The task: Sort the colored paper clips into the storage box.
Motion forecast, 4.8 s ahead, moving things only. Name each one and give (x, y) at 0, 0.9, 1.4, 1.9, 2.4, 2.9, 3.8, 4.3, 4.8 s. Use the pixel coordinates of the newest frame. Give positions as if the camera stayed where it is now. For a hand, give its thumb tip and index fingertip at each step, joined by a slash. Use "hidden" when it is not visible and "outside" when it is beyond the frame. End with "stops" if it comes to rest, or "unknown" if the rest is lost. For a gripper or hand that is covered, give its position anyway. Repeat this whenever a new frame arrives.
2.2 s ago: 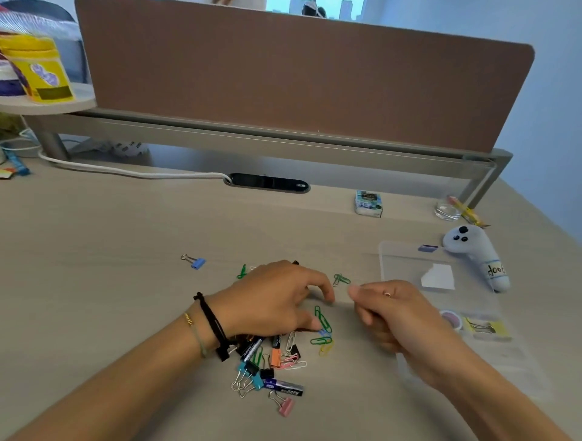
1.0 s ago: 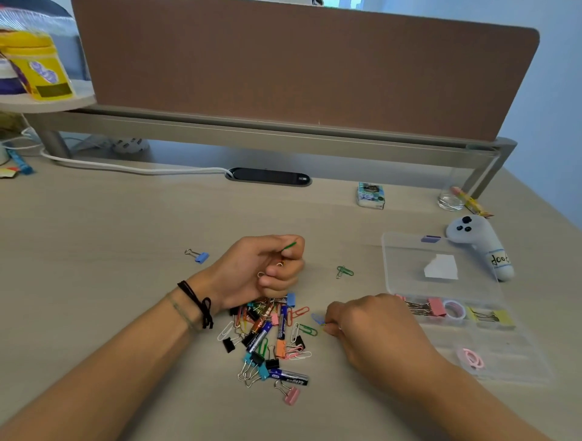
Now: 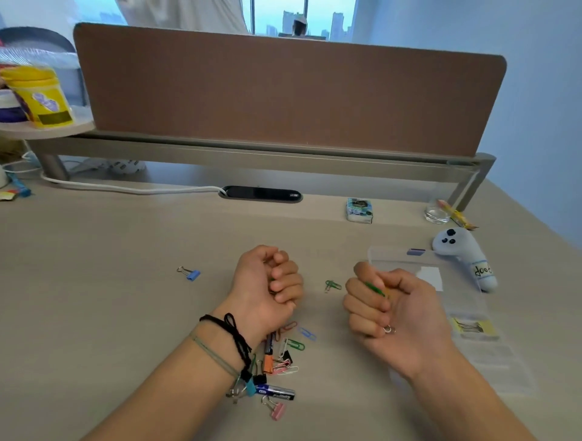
bunch of colored paper clips: hidden hidden (424, 326) (427, 343) (427, 343) (427, 343) hidden hidden hidden
bunch of colored paper clips: (376, 291) (493, 310) (482, 312) (447, 332) (440, 344) (440, 344) hidden hidden hidden
left hand: (283, 255)/(277, 263) (406, 267)/(419, 304) (397, 266)/(423, 292) (399, 277)/(418, 284) (384, 264)/(406, 268) (253, 263)/(269, 271) (239, 297)/(245, 282) (213, 291)/(233, 268) (203, 276)/(223, 267)
right hand: (367, 275)/(379, 287) (494, 274)/(494, 310) (490, 267)/(486, 305) (483, 267)/(453, 307) (463, 275)/(434, 304) (302, 337)/(298, 313) (251, 299)/(250, 274) (240, 293)/(237, 278) (253, 288)/(249, 286)

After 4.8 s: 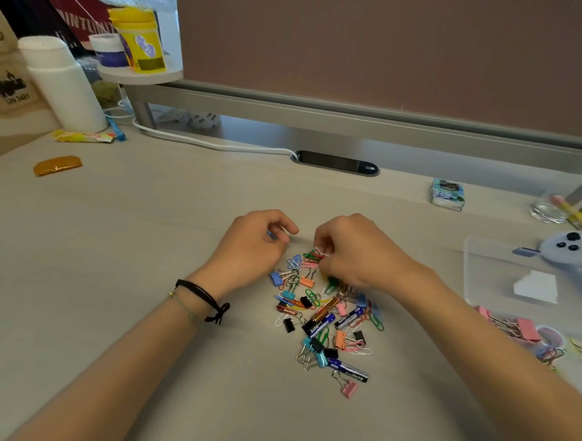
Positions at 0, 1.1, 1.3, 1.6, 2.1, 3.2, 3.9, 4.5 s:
bunch of colored paper clips: (287, 233) (326, 256) (322, 243) (322, 218) (296, 199) hidden hidden hidden
left hand: (278, 238)/(298, 233) (318, 260)/(320, 256) (317, 248)/(315, 246) (321, 226)/(315, 232) (301, 199)/(296, 209) (340, 263)/(330, 251) (337, 260)/(336, 264) (302, 199)/(283, 217)
right hand: (326, 259)/(323, 257) (336, 260)/(365, 270) (328, 263)/(360, 275) (333, 264)/(357, 278) (345, 268)/(365, 276) (388, 237)/(373, 224) (375, 241)/(366, 260) (347, 261)/(359, 264)

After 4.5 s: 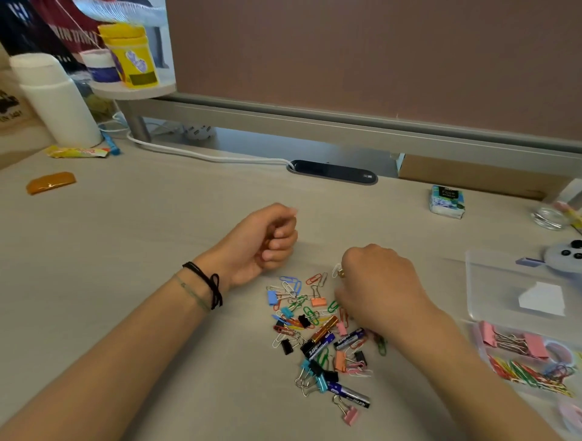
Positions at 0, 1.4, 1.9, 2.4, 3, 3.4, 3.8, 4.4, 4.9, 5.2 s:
bunch of colored paper clips: hidden hidden hidden hidden (241, 253) (249, 248) (257, 242) (270, 234) (281, 227) (272, 252)
bunch of colored paper clips: hidden hidden hidden hidden hidden hidden hidden (346, 251) (381, 265) hidden
left hand: (297, 213)/(278, 233) (274, 276)/(277, 267) (277, 280)/(273, 276) (256, 234)/(247, 243) (262, 220)/(245, 246) (266, 231)/(252, 249) (245, 221)/(245, 239) (294, 225)/(281, 224) (296, 223)/(291, 229) (293, 228)/(291, 244)
right hand: (345, 276)/(358, 280) (310, 260)/(313, 261) (313, 240)/(315, 245) (291, 257)/(293, 270) (295, 274)/(292, 270) (290, 278)/(285, 266) (302, 269)/(304, 277) (337, 242)/(343, 251) (347, 226)/(375, 253) (347, 230)/(337, 255)

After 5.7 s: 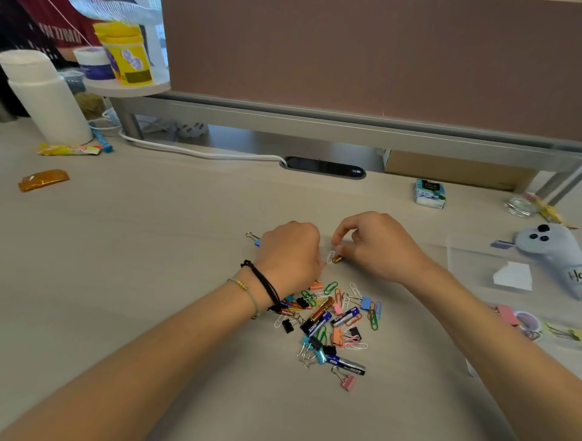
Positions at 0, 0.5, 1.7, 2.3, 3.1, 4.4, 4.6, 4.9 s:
bunch of colored paper clips: hidden hidden hidden outside (577, 313) (506, 335) (512, 338) (513, 344)
left hand: (320, 253)/(314, 252) (297, 229)/(294, 240) (468, 249)/(478, 270) (496, 258)/(519, 292) (467, 257)/(490, 258) (512, 330)/(500, 319) (511, 339)/(507, 329) (491, 331)/(503, 331)
right hand: (336, 246)/(334, 245) (339, 248)/(341, 249) outside outside (561, 273)/(571, 306) (509, 330)/(508, 324) (527, 342)/(522, 335) (532, 342)/(509, 337)

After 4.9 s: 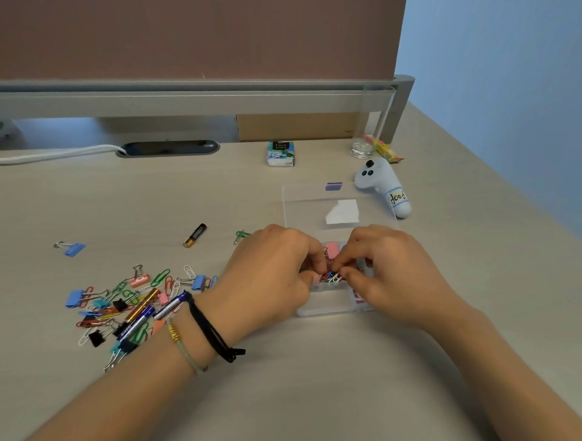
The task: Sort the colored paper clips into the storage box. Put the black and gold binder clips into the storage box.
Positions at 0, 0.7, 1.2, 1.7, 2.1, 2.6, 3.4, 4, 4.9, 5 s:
purple and black battery: (158, 360) (158, 360) (158, 360) (157, 362) (183, 337) (306, 238) (396, 264) (392, 266) (386, 270) (386, 270)
purple and black battery: (171, 306) (171, 306) (171, 306) (186, 282) (204, 274) (365, 246) (399, 275) stops
left hand: (314, 271)/(323, 268) (176, 274)/(188, 272) (136, 298)/(140, 295) (166, 369)/(153, 349) (176, 334)/(169, 336) (293, 239)/(298, 245) (393, 258)/(388, 255) (338, 257)/(331, 254) (105, 288)/(108, 284) (104, 287)/(108, 284)
right hand: (345, 270)/(331, 271) (217, 291)/(198, 293) (164, 304)/(155, 299) (180, 282)/(172, 280) (202, 275)/(200, 276) (375, 230)/(371, 249) (430, 253)/(410, 253) (378, 255)/(356, 257) (130, 316)/(118, 312) (126, 326)/(116, 318)

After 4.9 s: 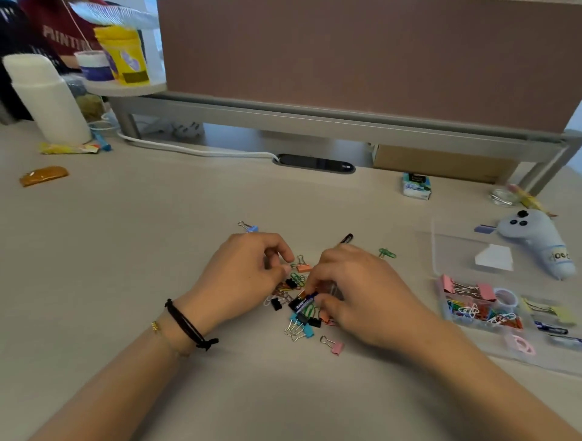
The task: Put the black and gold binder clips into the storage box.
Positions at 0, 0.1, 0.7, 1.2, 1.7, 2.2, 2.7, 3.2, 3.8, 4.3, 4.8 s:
purple and black battery: (306, 301) (305, 304) (329, 264) (360, 260) (554, 291) (573, 332) hidden hidden (574, 326) (574, 326) hidden
gold battery: hidden hidden hidden (338, 266) (507, 292) outside outside outside (577, 317) (577, 317) hidden
black and gold battery: (346, 240) (346, 240) (346, 240) (346, 240) (346, 240) (346, 240) (346, 240) (346, 240) (346, 242) (403, 241) (562, 318)
left hand: (287, 267)/(292, 264) (286, 266)/(292, 264) (329, 293)/(309, 280) (335, 270)/(328, 270) (488, 289)/(485, 292) (559, 310)/(551, 312) outside/(567, 316) (496, 282)/(491, 271) (320, 228)/(320, 234) (394, 229)/(391, 240) (506, 276)/(505, 287)
right hand: (311, 294)/(302, 288) (305, 301)/(297, 293) (338, 262)/(332, 264) (369, 256)/(363, 261) (551, 296)/(557, 292) (571, 322)/(569, 317) outside (542, 277)/(529, 271) (356, 241)/(342, 228) (408, 244)/(405, 241) (571, 319)/(565, 314)

